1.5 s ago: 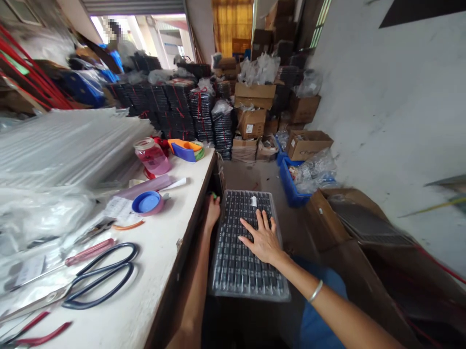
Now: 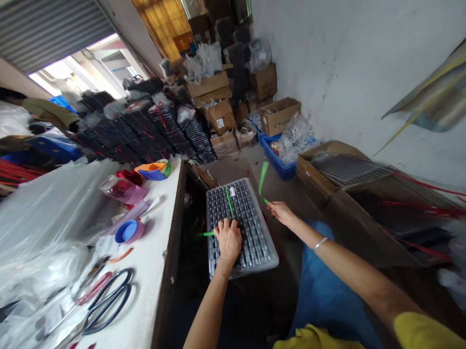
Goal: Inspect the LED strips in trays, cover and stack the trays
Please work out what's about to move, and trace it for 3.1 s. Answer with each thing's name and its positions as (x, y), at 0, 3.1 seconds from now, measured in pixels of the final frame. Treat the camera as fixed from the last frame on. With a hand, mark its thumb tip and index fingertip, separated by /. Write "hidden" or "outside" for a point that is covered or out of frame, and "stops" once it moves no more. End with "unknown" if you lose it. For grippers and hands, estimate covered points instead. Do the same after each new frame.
green plastic tying strap: (262, 197) (307, 174)
left hand: (235, 229)/(237, 229) (241, 227)/(226, 219)

